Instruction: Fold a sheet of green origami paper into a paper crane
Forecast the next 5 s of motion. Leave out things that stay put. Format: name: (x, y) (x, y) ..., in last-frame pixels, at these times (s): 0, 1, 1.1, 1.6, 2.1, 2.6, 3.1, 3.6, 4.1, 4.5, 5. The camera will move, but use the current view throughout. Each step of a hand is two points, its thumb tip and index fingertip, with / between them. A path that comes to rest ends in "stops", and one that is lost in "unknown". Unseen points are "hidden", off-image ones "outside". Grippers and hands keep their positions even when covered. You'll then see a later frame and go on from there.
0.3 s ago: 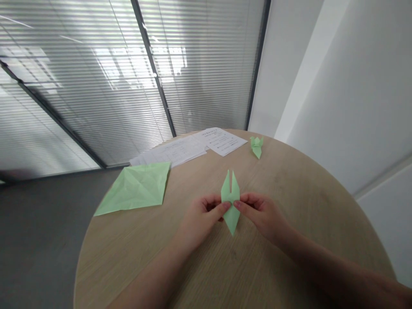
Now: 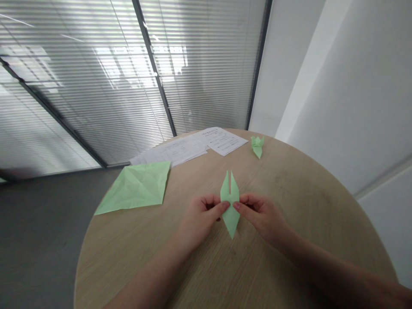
green origami paper crane: (230, 203) (232, 204) (233, 204) (235, 202) (234, 200) (237, 203) (234, 222) (234, 225) (237, 234) (237, 234) (236, 228)
left hand: (230, 204)/(229, 212) (229, 203)/(228, 210) (229, 203)/(229, 209) (225, 196)/(228, 201) (226, 207)/(232, 200) (222, 201)/(229, 197) (224, 199)/(224, 183) (219, 198)/(221, 192) (218, 207)/(216, 205) (216, 210)/(219, 210) (215, 201)/(217, 205)
right hand: (232, 204)/(231, 211) (232, 206)/(233, 211) (232, 205)/(235, 211) (235, 196)/(229, 201) (237, 194)/(232, 201) (235, 199)/(230, 200) (230, 215)/(223, 220) (228, 218)/(230, 227) (229, 227)/(231, 235) (229, 226)/(230, 232) (231, 215)/(227, 226)

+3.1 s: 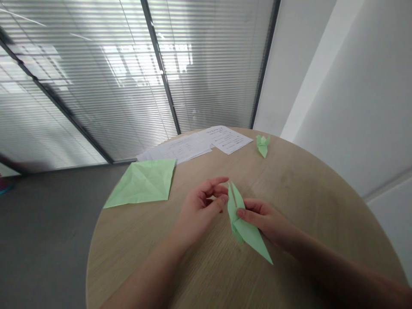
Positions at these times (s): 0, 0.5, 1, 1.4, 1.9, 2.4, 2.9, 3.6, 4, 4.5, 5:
green origami paper crane: (239, 220) (240, 222) (242, 231) (243, 231) (241, 225) (238, 220) stops
left hand: (230, 196)/(230, 180) (225, 195)/(227, 189) (224, 204)/(222, 202) (222, 207)/(225, 207) (221, 198)/(223, 202) (227, 200)/(226, 202) (231, 203)/(227, 198) (229, 206)/(230, 207) (228, 205)/(228, 209) (228, 203)/(225, 199) (228, 199)/(229, 189)
right hand: (236, 212)/(228, 217) (234, 215)/(235, 224) (235, 223)/(235, 232) (234, 223)/(234, 230) (237, 212)/(232, 223) (237, 210)/(238, 221) (238, 210)/(243, 222) (238, 213)/(242, 225) (239, 213)/(248, 227) (239, 215)/(251, 228) (240, 212)/(249, 226)

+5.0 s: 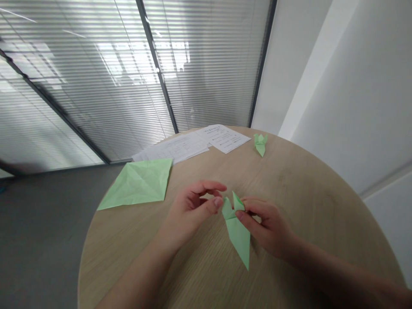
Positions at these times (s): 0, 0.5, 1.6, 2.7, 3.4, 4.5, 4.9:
green origami paper crane: (236, 223) (238, 229) (234, 222) (242, 231) (240, 237) (238, 233) (240, 228)
left hand: (224, 200)/(225, 190) (224, 203)/(230, 196) (226, 197)/(230, 197) (225, 199)/(227, 192) (219, 205)/(223, 209) (224, 204)/(222, 199) (212, 191)/(221, 182)
right hand: (236, 213)/(246, 227) (233, 216)/(231, 225) (237, 217)/(238, 226) (236, 217)/(235, 224) (236, 225)/(235, 230) (235, 222)/(242, 233) (237, 216)/(242, 229)

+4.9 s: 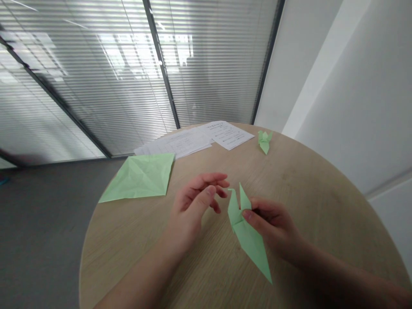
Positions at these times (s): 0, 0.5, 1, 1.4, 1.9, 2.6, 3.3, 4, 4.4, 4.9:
green origami paper crane: (243, 225) (239, 224) (237, 203) (220, 200) (228, 205) (235, 206) (234, 200) (238, 196) (242, 219) (234, 207)
left hand: (217, 186)/(226, 177) (230, 192)/(230, 196) (241, 198)/(237, 206) (224, 193)/(220, 198) (234, 206)/(226, 210) (230, 203)/(218, 211) (227, 197)/(217, 206) (218, 188)/(214, 203) (240, 216)/(237, 212) (232, 198)/(229, 200)
right hand: (241, 213)/(245, 225) (239, 213)/(244, 224) (243, 195)/(247, 201) (236, 191)/(230, 185) (236, 203)/(242, 209) (242, 204)/(248, 210) (245, 193)/(248, 203) (255, 197)/(252, 198) (252, 207)/(251, 208) (242, 201)/(243, 204)

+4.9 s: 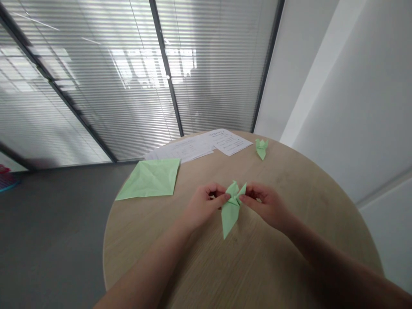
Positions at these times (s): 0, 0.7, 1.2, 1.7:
green origami paper crane: (232, 203) (236, 203) (237, 196) (238, 197)

